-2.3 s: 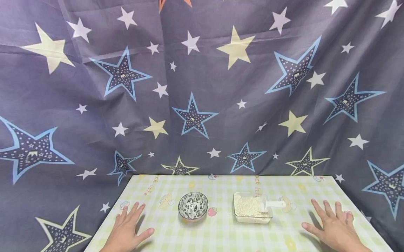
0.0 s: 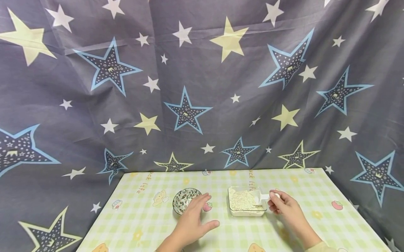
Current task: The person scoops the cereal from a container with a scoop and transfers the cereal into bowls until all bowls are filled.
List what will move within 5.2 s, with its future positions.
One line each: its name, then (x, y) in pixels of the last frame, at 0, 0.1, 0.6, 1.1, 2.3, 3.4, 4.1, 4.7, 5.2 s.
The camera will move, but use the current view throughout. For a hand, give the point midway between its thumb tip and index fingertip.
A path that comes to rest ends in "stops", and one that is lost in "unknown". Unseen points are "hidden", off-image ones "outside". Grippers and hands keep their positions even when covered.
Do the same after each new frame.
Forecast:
left hand: (210, 207) (215, 207) (224, 201) (227, 199) (228, 195) (229, 196) (228, 196) (227, 195) (223, 193)
right hand: (264, 191) (264, 190) (264, 188) (263, 185) (264, 185) (269, 186) (269, 189) (271, 189) (273, 188)

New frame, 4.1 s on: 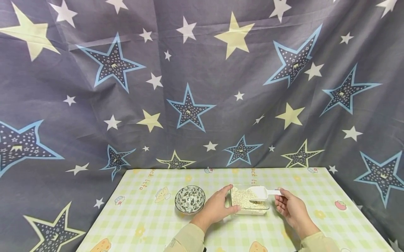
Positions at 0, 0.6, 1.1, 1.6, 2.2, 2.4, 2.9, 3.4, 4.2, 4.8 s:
white plastic scoop: (264, 193) (264, 191) (264, 190) (264, 183) (262, 183) (261, 183) (256, 182) (237, 182) (211, 190) (207, 190)
left hand: (230, 194) (230, 193) (225, 191) (212, 188) (198, 187) (193, 188) (184, 192) (181, 197) stops
right hand: (272, 188) (273, 188) (276, 187) (276, 183) (275, 182) (274, 182) (268, 182) (250, 181) (221, 185) (215, 184)

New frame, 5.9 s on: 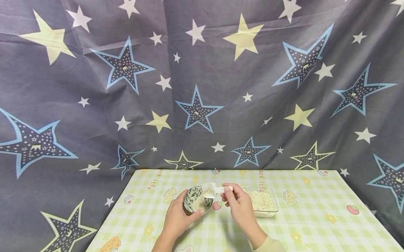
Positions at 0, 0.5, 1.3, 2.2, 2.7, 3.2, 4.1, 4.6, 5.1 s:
white plastic scoop: (213, 190) (213, 190) (209, 192) (209, 197) (209, 197) (210, 194) (220, 192) (236, 189) (263, 186)
left hand: (190, 199) (190, 199) (190, 199) (190, 198) (190, 199) (190, 199) (190, 198) (191, 197) (210, 198)
right hand: (218, 186) (215, 188) (211, 193) (207, 203) (207, 203) (212, 198) (228, 188) (247, 184) (273, 182)

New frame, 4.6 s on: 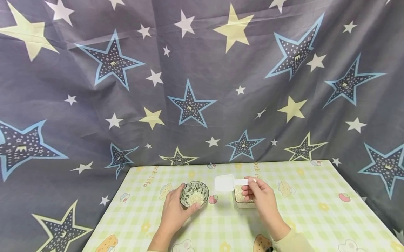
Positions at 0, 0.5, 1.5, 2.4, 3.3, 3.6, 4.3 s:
white plastic scoop: (231, 183) (257, 179) (268, 185) (265, 183) (265, 187) stops
left hand: (187, 192) (205, 193) (234, 190) stops
right hand: (241, 178) (267, 175) (268, 178) (262, 177) (270, 179) (271, 181) (273, 182)

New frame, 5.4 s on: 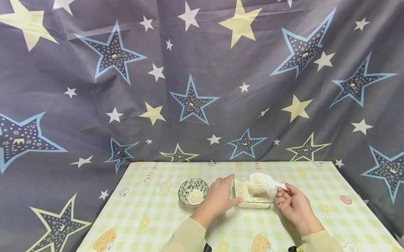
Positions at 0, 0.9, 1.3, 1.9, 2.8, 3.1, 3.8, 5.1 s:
white plastic scoop: (268, 181) (258, 177) (247, 175) (228, 174) (211, 179) (208, 180) (205, 181) (200, 191)
left hand: (232, 185) (188, 189) (186, 191) stops
right hand: (278, 182) (269, 177) (259, 174) (239, 173) (221, 176) (216, 176) (209, 178) (200, 198)

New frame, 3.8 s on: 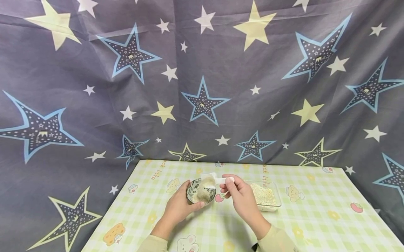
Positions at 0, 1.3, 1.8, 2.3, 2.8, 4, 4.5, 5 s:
white plastic scoop: (214, 181) (209, 190) (244, 176) (261, 188) (270, 193) (275, 194) (274, 195) (278, 191)
left hand: (192, 191) (192, 190) (192, 191) (192, 190) (223, 190) (242, 188) stops
right hand: (218, 177) (208, 197) (245, 177) (266, 183) (273, 189) (281, 190) (282, 194) (288, 192)

